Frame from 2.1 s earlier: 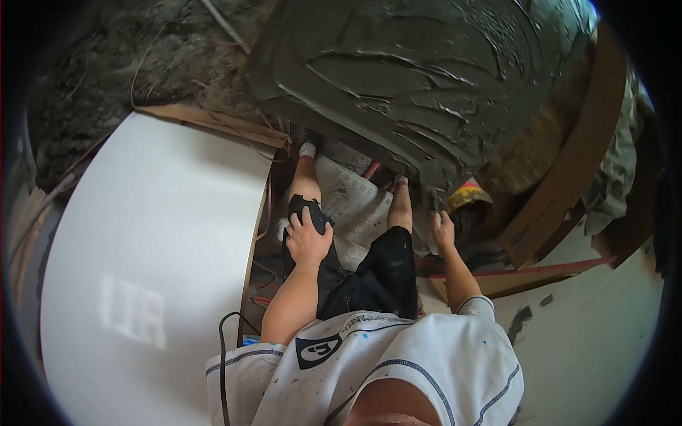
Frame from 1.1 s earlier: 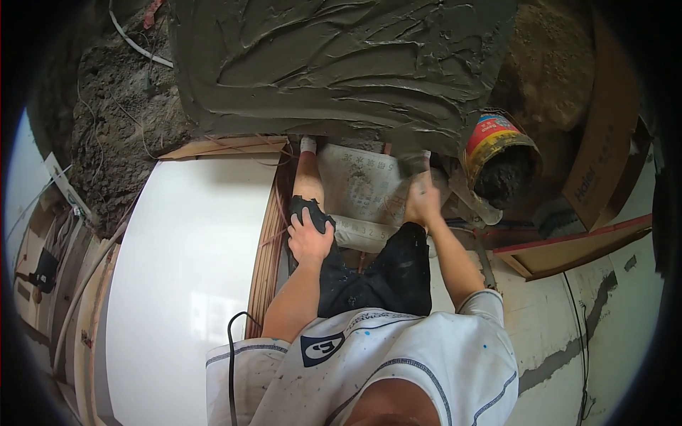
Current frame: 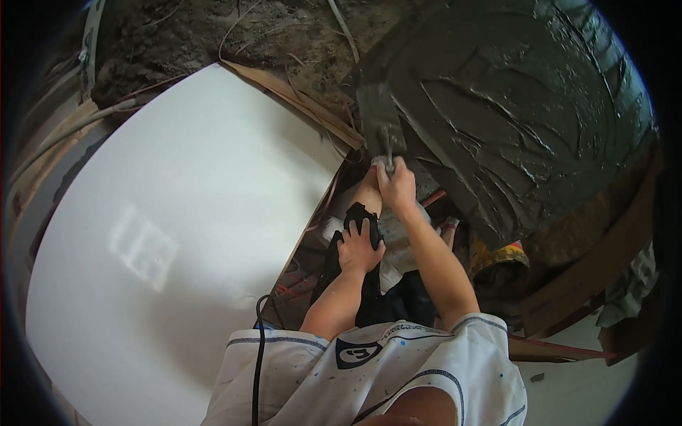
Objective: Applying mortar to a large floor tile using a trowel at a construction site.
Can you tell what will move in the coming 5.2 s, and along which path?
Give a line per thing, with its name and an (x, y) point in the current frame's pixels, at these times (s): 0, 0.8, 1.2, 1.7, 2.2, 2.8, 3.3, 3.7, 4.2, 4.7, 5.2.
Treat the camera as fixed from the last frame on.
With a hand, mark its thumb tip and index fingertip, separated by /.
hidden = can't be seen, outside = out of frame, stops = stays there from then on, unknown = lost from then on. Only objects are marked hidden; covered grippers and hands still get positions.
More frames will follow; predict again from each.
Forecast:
metal trowel with wooden handle: (386, 136) outside (527, 5) (528, 287) (563, 322) (602, 267) (580, 86) hidden hidden hidden hidden
left hand: (381, 244)/(364, 220) (383, 227)/(367, 202) (382, 225)/(364, 201) (402, 245)/(381, 220) (325, 302)/(295, 260) (133, 207)/(147, 198) (27, 235)/(38, 221) unknown
right hand: (378, 166)/(389, 168) outside (538, 24)/(532, 39) (519, 305)/(507, 310) (560, 327)/(550, 323) (594, 277)/(572, 281) (575, 98)/(549, 117) unknown

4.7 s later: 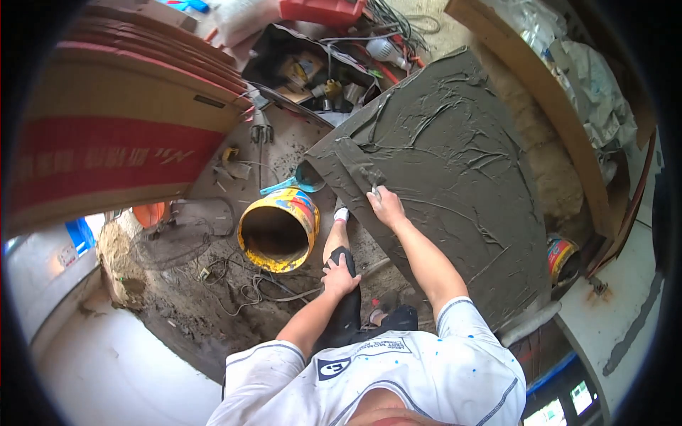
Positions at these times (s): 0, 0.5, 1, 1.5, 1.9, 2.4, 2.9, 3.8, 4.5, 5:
metal trowel with wooden handle: (367, 177) (444, 146) (433, 73) (466, 64) (513, 189) (504, 137) (531, 220) (484, 281) (452, 322) (446, 309)
left hand: (362, 277)/(342, 253) (356, 250)/(343, 236) (355, 243)/(342, 230) (357, 236)/(345, 223) (359, 238)/(348, 224) (363, 250)/(353, 233) (364, 252)/(357, 234) (359, 266)/(352, 248) (360, 275)/(352, 258) (345, 290)/(338, 275)
right hand: (373, 191)/(381, 194) (444, 157)/(440, 165) (436, 83)/(441, 90) (469, 68)/(464, 76) (515, 191)/(508, 194) (506, 142)/(499, 149) (534, 223)/(527, 220) (489, 278)/(482, 277) (455, 321)/(449, 319) (438, 315)/(431, 314)

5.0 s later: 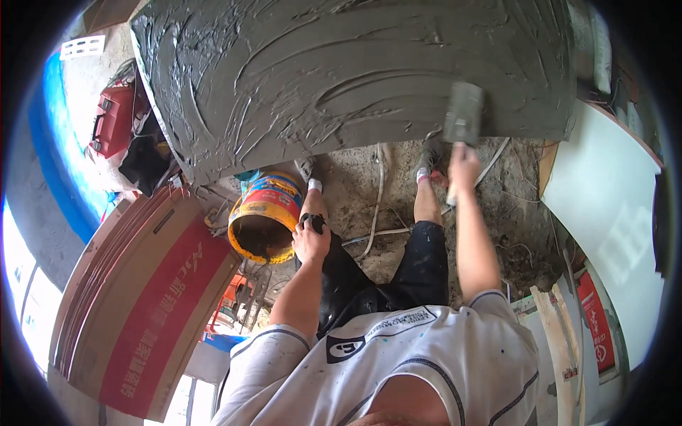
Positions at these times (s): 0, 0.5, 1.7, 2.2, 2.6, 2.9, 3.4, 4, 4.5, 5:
metal trowel with wooden handle: (462, 126) (292, 164) (447, 157) (509, 171) (453, 147) (533, 156) (582, 155) (570, 167) (514, 127) (227, 161)
left hand: (326, 227)/(309, 221) (320, 238)/(307, 227) (336, 247)/(323, 236) (339, 244)/(325, 233) (340, 227)/(327, 212) (352, 231)/(338, 221) (402, 233)/(394, 231) (408, 241)/(398, 240) (364, 238)/(358, 235) (290, 286)/(293, 283)
right hand: (457, 145)/(454, 150) (313, 184)/(320, 187) (430, 176)/(430, 180) (501, 169)/(493, 173) (448, 170)/(451, 171) (515, 163)/(512, 166) (571, 164)/(567, 168) (562, 172)/(558, 176) (507, 124)/(509, 129) (246, 169)/(257, 169)

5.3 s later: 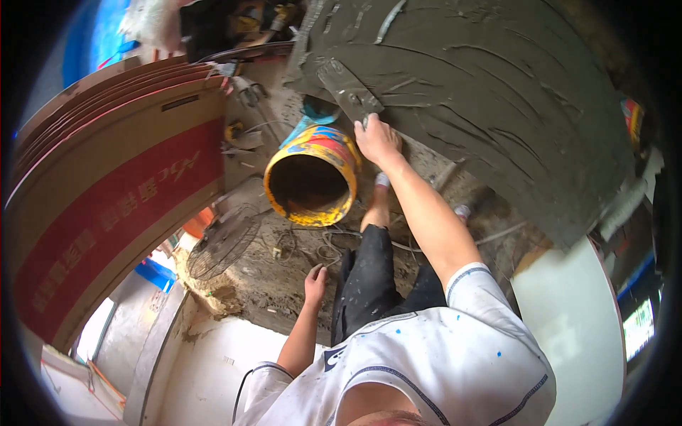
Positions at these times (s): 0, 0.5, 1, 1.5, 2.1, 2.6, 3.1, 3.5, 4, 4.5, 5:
metal trowel with wooden handle: (354, 97) (507, 193) (389, 149) (337, 128) outside (334, 209) (300, 186) stops
left hand: (324, 268)/(323, 263) (335, 263)/(333, 259) (335, 263)/(335, 260) (341, 269)/(342, 267) (354, 262)/(356, 260) (350, 249)/(354, 247) (238, 234)/(251, 236) outside outside unknown
right hand: (360, 123)/(373, 126) (495, 204)/(491, 210) (392, 180)/(402, 180) (333, 152)/(347, 144) outside (313, 208)/(315, 211) (512, 272)/(509, 274) (534, 379)/(534, 376) (474, 354)/(470, 353) (551, 369)/(548, 367) (611, 310)/(609, 310)

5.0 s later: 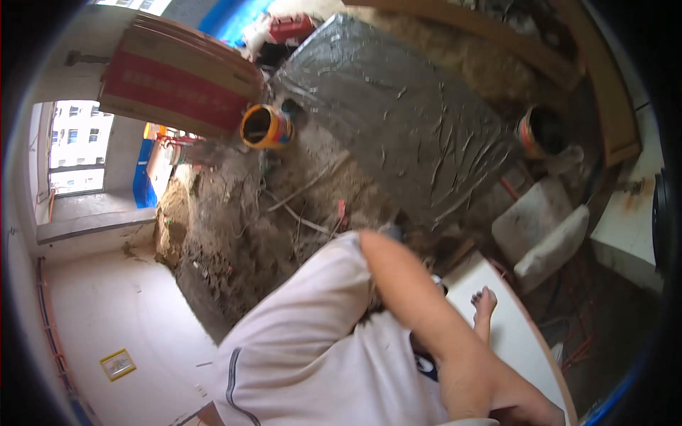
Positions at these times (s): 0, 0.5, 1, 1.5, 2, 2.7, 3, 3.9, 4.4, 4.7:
right hand: (486, 286)/(482, 289) (499, 271)/(498, 275) (559, 229)/(558, 234) (602, 167)/(603, 171) (606, 108)/(607, 112) outside outside outside outside outside

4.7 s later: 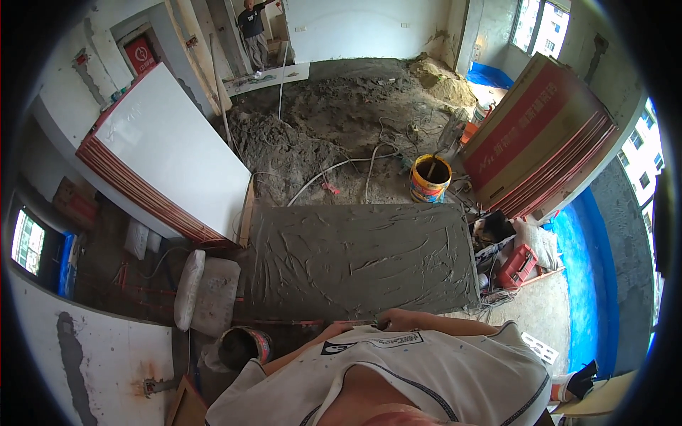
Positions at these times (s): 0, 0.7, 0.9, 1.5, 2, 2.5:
left hand: (352, 354)/(355, 350) (355, 335)/(360, 332) (350, 330)/(350, 326) (267, 381)/(268, 385) (354, 303)/(356, 309) (355, 320)/(354, 324)
right hand: (381, 339)/(379, 331) (373, 333)/(372, 329) (379, 329)/(376, 325) (497, 326)/(493, 325) (380, 293)/(380, 290) (370, 315)/(366, 308)

